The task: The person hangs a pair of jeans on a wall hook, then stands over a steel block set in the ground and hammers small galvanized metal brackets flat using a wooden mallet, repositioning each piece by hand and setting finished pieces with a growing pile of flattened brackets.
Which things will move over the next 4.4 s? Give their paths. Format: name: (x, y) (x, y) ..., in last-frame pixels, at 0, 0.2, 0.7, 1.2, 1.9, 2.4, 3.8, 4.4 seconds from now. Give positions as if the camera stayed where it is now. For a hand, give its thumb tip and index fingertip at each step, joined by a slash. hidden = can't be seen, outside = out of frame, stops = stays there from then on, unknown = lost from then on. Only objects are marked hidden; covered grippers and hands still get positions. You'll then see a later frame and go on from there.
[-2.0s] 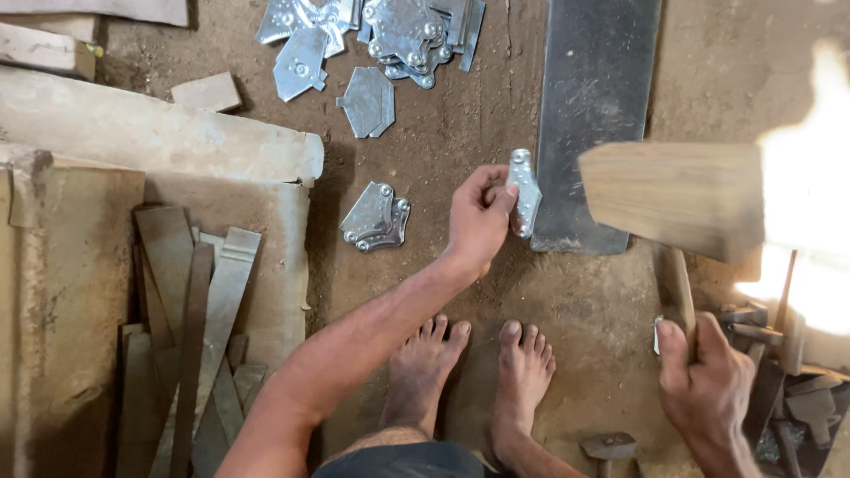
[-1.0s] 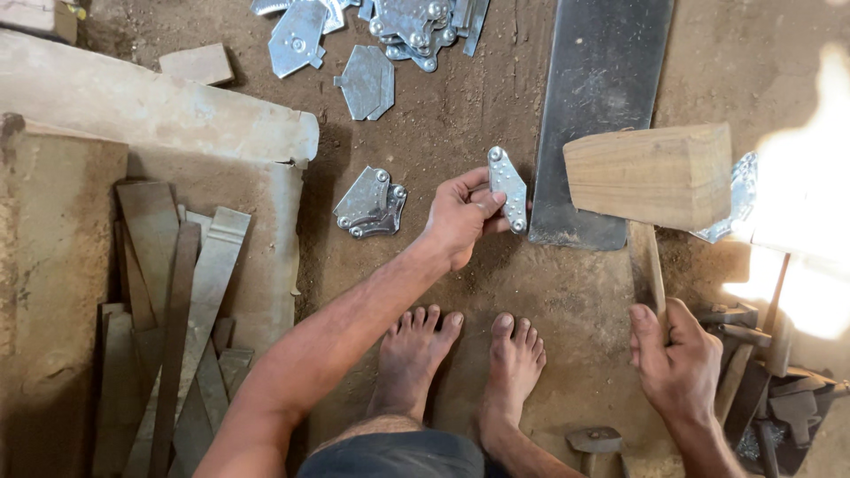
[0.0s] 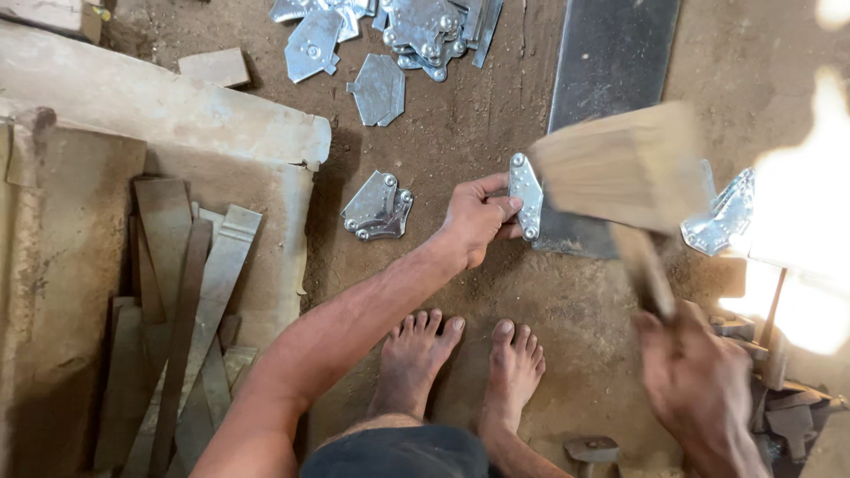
wooden mallet: (624, 183) (610, 248) (663, 259) (635, 212) (586, 200) (693, 267) (623, 173) (676, 201)
small galvanized metal bracket: (526, 197) (524, 205) (526, 197) (529, 206) (523, 217) (527, 207) (524, 206) (566, 199)
left hand: (518, 202)/(525, 183) (517, 200)/(526, 182) (517, 201)/(527, 184) (520, 208)/(536, 189) (521, 208)/(531, 189) (520, 209)/(531, 190) (518, 210)/(528, 189) (550, 188)/(560, 154)
right hand: (638, 321)/(657, 338) (629, 323)/(655, 343) (638, 330)/(657, 349) (647, 331)/(662, 360) (633, 324)/(646, 326) (641, 320)/(651, 310) (626, 303)/(642, 315) (659, 337)/(677, 311)

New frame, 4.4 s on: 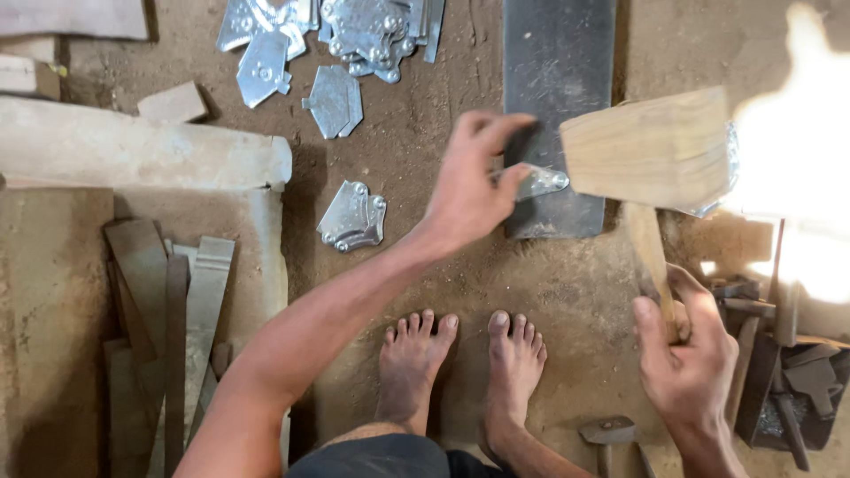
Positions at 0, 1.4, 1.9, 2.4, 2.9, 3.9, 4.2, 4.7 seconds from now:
wooden mallet: (645, 166) (514, 338) (514, 338) (514, 338) (641, 270) (697, 223) (598, 175) (633, 211)
small galvanized metal bracket: (534, 181) (354, 218) (355, 210) stops
small galvanized metal bracket: hidden (652, 325) (650, 326) (524, 226) (522, 178) (536, 165) (507, 176) (521, 175)
left hand: (517, 172)/(520, 136) (331, 215)/(332, 189) (443, 269)/(439, 251) (493, 251)/(496, 234) (501, 187)/(493, 183) (534, 155)/(553, 106) (499, 180)/(486, 150) (511, 185)/(492, 141)
right hand: (648, 308)/(665, 278) (572, 382)/(580, 368) (642, 337)/(656, 328) (542, 365)/(561, 355) (643, 379)/(651, 359) (657, 326)/(679, 293) (611, 291)/(638, 242) (629, 311)/(653, 275)

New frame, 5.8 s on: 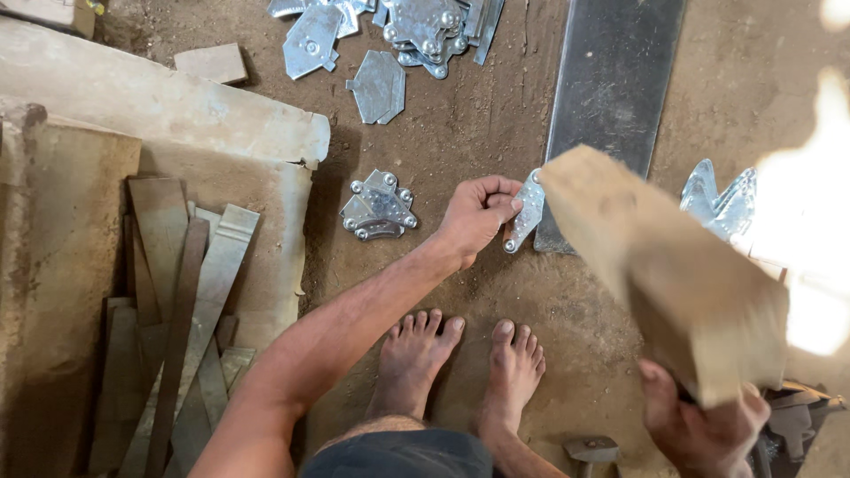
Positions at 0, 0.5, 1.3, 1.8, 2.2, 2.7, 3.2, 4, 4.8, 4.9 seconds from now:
wooden mallet: (664, 272) (589, 199) (625, 229) (628, 187) (647, 181) (604, 179) (613, 260) (661, 220) (656, 231) (651, 216)
small galvanized metal bracket: (525, 211) (523, 218) (521, 218) (523, 211) (521, 205) (523, 199) (521, 214) (528, 194) (515, 194) (519, 192)
left hand: (520, 204)/(526, 196) (521, 203)/(526, 197) (517, 205)/(524, 196) (517, 205)/(524, 196) (512, 199)/(516, 191) (512, 191)/(515, 186) (513, 193)/(516, 187) (522, 189)/(528, 178) (512, 203)/(520, 188) (515, 201)/(524, 185)
right hand: (647, 340)/(674, 322) (628, 319)/(647, 290) (621, 301)/(641, 275) (620, 292)/(646, 259) (644, 291)/(653, 280) (634, 320)/(642, 298) (627, 333)/(639, 314) (643, 332)/(653, 312) stops

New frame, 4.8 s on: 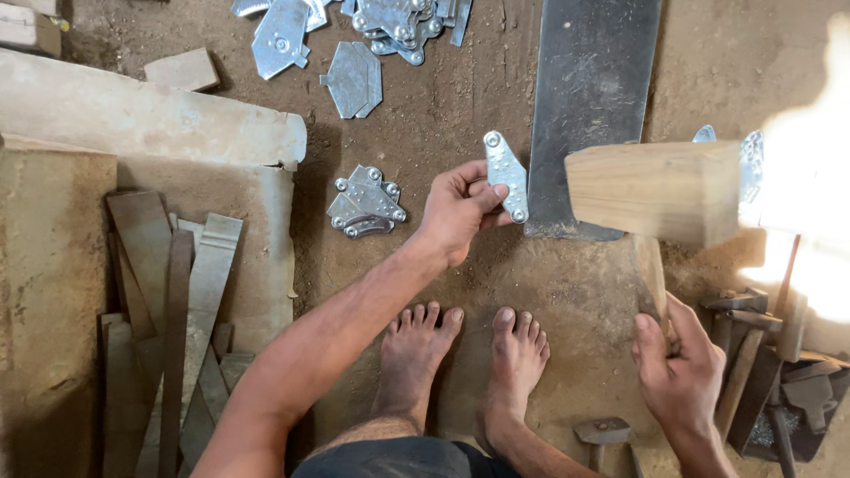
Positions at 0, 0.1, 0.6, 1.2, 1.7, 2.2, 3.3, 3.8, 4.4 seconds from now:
wooden mallet: (652, 206) (646, 190) (616, 151) (617, 156) (572, 197) (657, 207) (613, 216) (646, 147) (592, 128)
small galvanized metal bracket: (506, 177) (510, 174) (519, 169) (520, 169) (517, 179) (520, 185) (518, 195) (521, 186) (521, 186)
right hand: (642, 317)/(651, 291) (645, 313)/(653, 287) (641, 296)/(658, 264) (647, 304)/(657, 276) (631, 305)/(651, 278) (658, 320)/(681, 294) (626, 287)/(640, 273) (636, 275)/(657, 248) (634, 288)/(650, 257)

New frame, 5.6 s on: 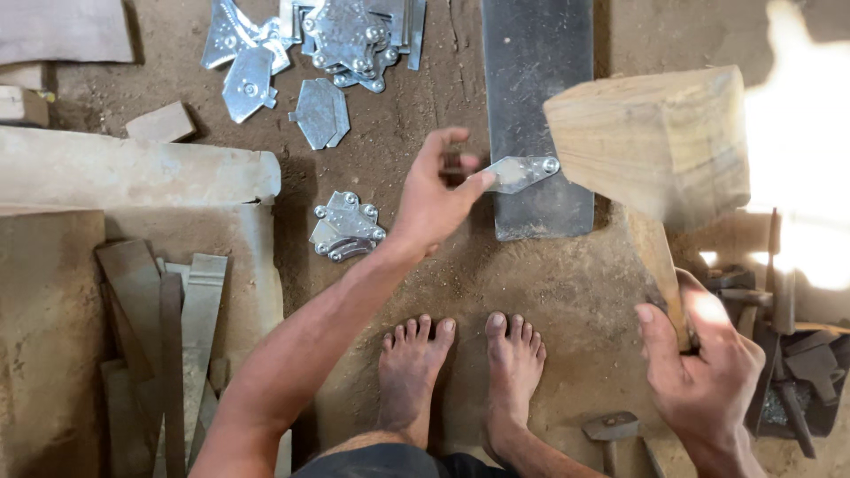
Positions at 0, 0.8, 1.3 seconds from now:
wooden mallet: (648, 162) (571, 217) (542, 330)
small galvanized metal bracket: (518, 173) (489, 178) (344, 224)
left hand: (491, 177)/(472, 135) (482, 185)/(467, 162) (327, 239)/(320, 232)
right hand: (646, 305)/(662, 277) (607, 330)/(630, 303) (563, 378)/(579, 361)

